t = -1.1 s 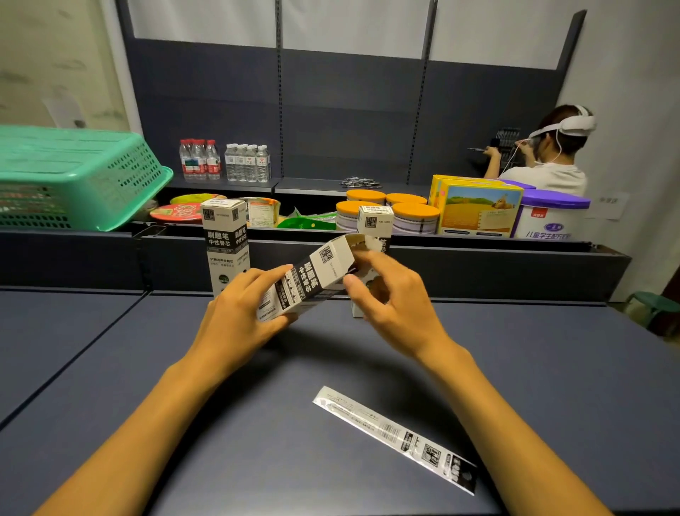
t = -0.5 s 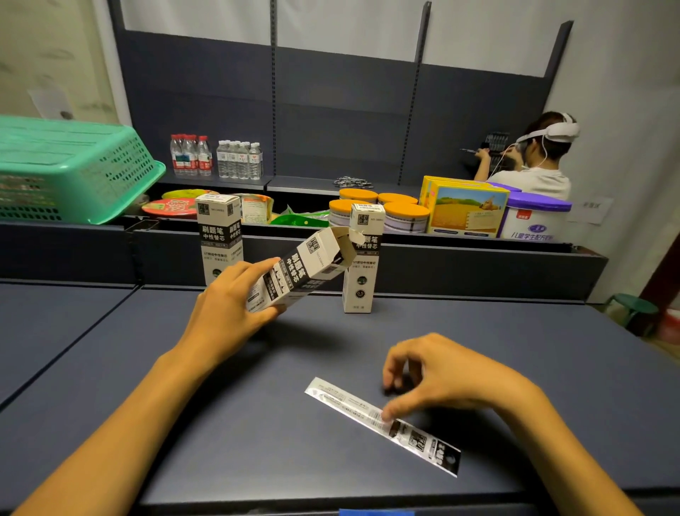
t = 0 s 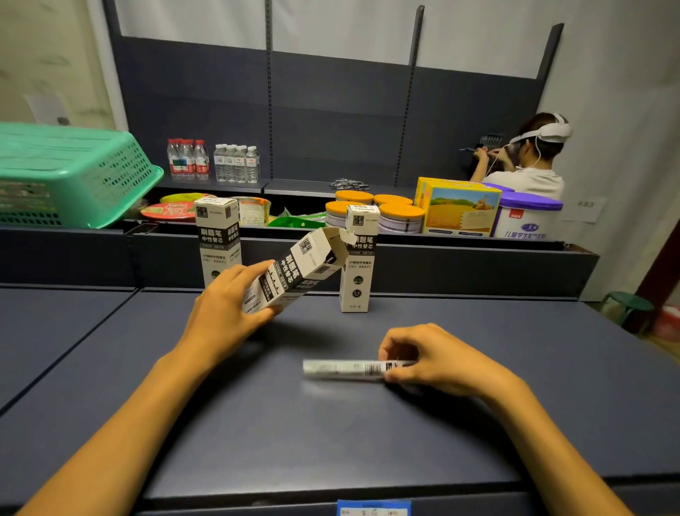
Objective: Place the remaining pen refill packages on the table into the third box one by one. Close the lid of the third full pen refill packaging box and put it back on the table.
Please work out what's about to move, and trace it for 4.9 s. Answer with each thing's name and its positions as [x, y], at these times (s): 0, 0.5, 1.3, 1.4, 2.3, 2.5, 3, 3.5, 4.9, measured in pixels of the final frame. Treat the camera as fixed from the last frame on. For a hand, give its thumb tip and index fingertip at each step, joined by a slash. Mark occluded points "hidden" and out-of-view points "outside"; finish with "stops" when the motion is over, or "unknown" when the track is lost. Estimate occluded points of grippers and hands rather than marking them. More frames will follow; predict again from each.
black-and-white pen refill box: [294, 272] [292, 271] [301, 275] [299, 273] [297, 268] [293, 256] [397, 260] [473, 265] [478, 267]
flat pen refill package: [370, 369] [398, 250] [354, 264] [347, 262] hidden hidden hidden hidden hidden
left hand: [273, 309]/[268, 259] [270, 307]/[264, 257] [283, 311]/[279, 259] [281, 310]/[277, 258] [280, 308]/[274, 257] [279, 300]/[270, 249] [399, 292]/[384, 260] [481, 289]/[462, 265] [487, 205]/[488, 211]
right hand: [385, 374]/[383, 367] [420, 256]/[417, 245] [354, 269]/[350, 259] [350, 267]/[348, 246] [358, 277]/[351, 248] [386, 289]/[388, 262] [458, 293]/[462, 270] [506, 278]/[502, 260] [497, 209]/[490, 209]

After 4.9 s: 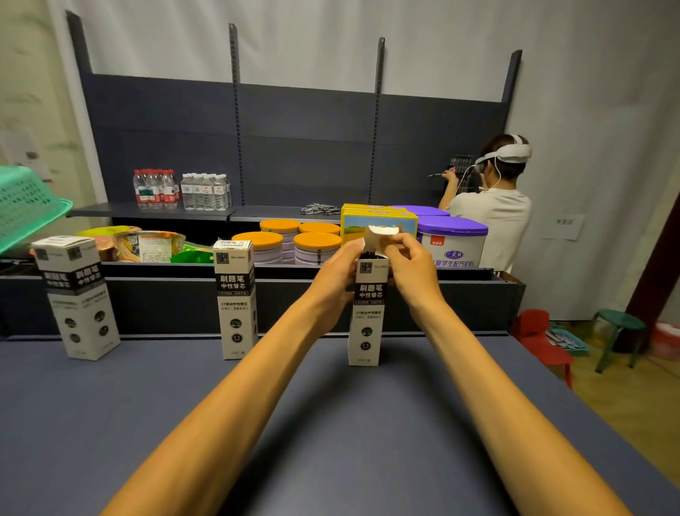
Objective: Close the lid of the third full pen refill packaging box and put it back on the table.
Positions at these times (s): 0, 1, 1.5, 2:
left hand: [366, 237]/[378, 242] [363, 236]/[379, 236] [372, 245]/[384, 238] [370, 247]/[372, 225]

